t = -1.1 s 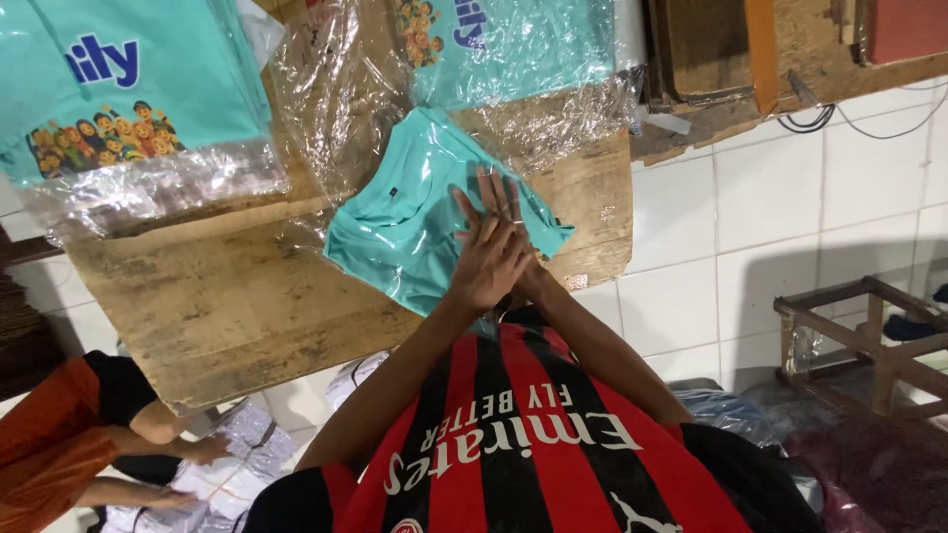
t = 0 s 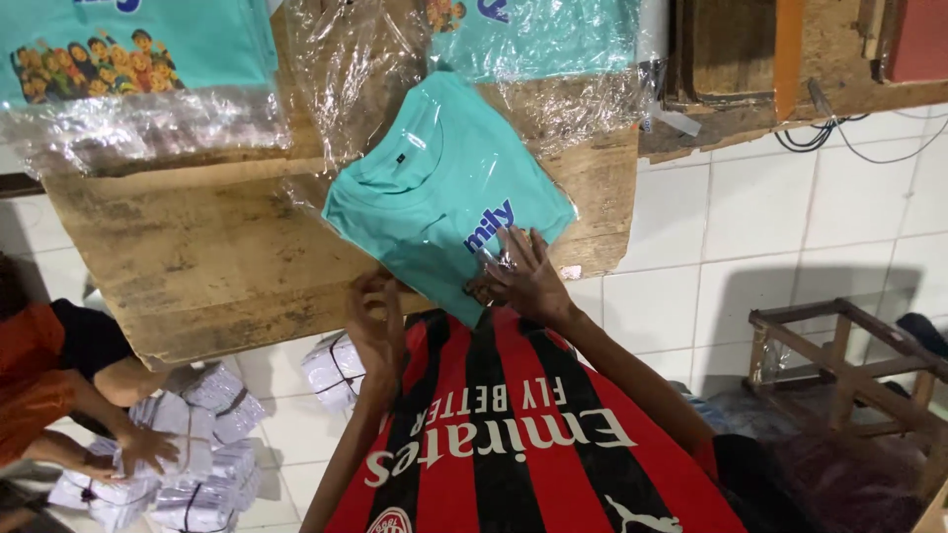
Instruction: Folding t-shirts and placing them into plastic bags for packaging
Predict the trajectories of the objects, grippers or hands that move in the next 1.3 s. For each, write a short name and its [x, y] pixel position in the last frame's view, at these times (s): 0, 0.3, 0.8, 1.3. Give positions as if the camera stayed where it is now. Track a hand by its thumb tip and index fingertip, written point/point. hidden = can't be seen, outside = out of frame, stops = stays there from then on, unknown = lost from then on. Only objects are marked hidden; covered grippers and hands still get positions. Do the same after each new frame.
folded teal t-shirt in clear plastic bag: [449, 197] [446, 202] [418, 222] [429, 243]
left hand: [400, 284]/[387, 278] [416, 281]/[401, 277] [396, 280]/[360, 268] [396, 304]/[347, 283]
right hand: [488, 281]/[478, 255] [559, 260]/[560, 259] [522, 247]/[519, 233] [524, 265]/[523, 236]

